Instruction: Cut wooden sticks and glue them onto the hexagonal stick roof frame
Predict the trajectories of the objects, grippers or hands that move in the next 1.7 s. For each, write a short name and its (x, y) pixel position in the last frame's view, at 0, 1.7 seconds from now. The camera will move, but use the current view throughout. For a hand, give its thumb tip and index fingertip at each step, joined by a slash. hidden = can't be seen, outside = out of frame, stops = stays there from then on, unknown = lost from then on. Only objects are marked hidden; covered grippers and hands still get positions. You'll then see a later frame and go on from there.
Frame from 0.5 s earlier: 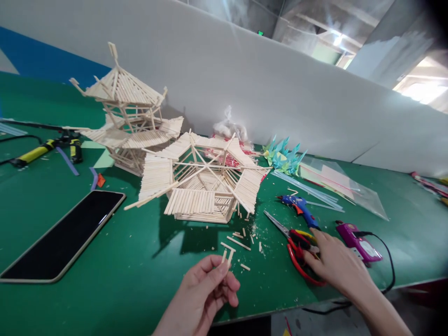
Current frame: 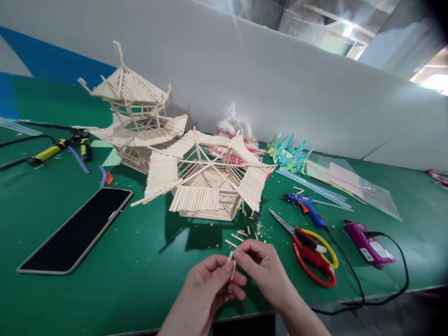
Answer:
left hand: (237, 260)/(239, 267) (240, 264)/(245, 290)

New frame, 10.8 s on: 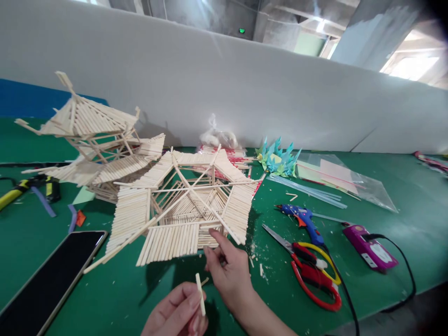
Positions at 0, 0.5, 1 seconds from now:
right hand: (208, 253)/(207, 235) (202, 245)/(190, 253) (255, 303)/(249, 292)

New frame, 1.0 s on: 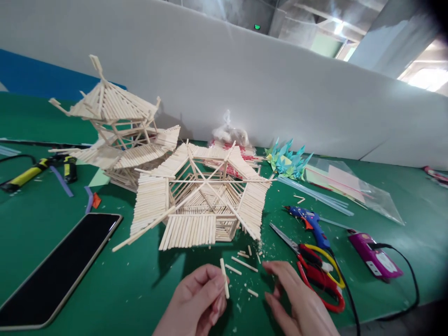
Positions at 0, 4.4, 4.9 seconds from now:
short wooden stick: (225, 278) (211, 231) (214, 231)
right hand: (265, 296)/(258, 285) (215, 232)/(220, 238) (215, 232)/(219, 240)

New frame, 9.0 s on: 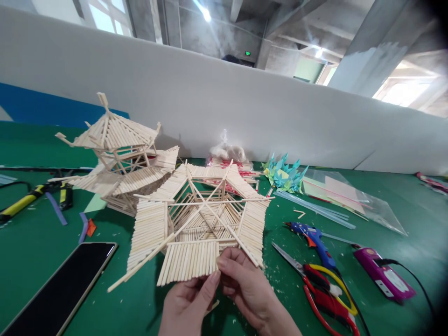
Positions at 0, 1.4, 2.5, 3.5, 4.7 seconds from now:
short wooden stick: (212, 307) (212, 307) (218, 307) outside (231, 301)
left hand: (221, 269)/(219, 259) (220, 274)/(219, 270) (212, 309)/(216, 324) outside (238, 300)/(241, 332)
right hand: (219, 262)/(225, 268) (220, 258)/(225, 267) (281, 321)/(276, 325) (256, 326)/outside (231, 286)/(232, 299)

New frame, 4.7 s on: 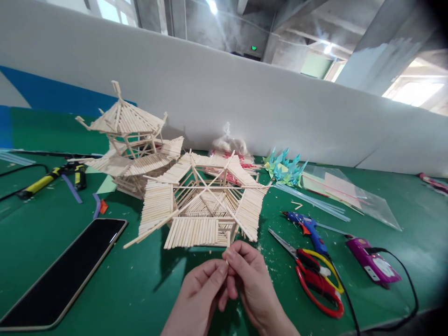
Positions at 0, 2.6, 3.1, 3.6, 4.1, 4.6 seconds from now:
short wooden stick: (227, 264) (220, 236) (218, 235) (220, 234) stops
right hand: (227, 251)/(227, 263) (222, 232)/(224, 243) (220, 232)/(223, 245) (222, 231)/(225, 242) (221, 231)/(218, 242) (219, 230)/(215, 240)

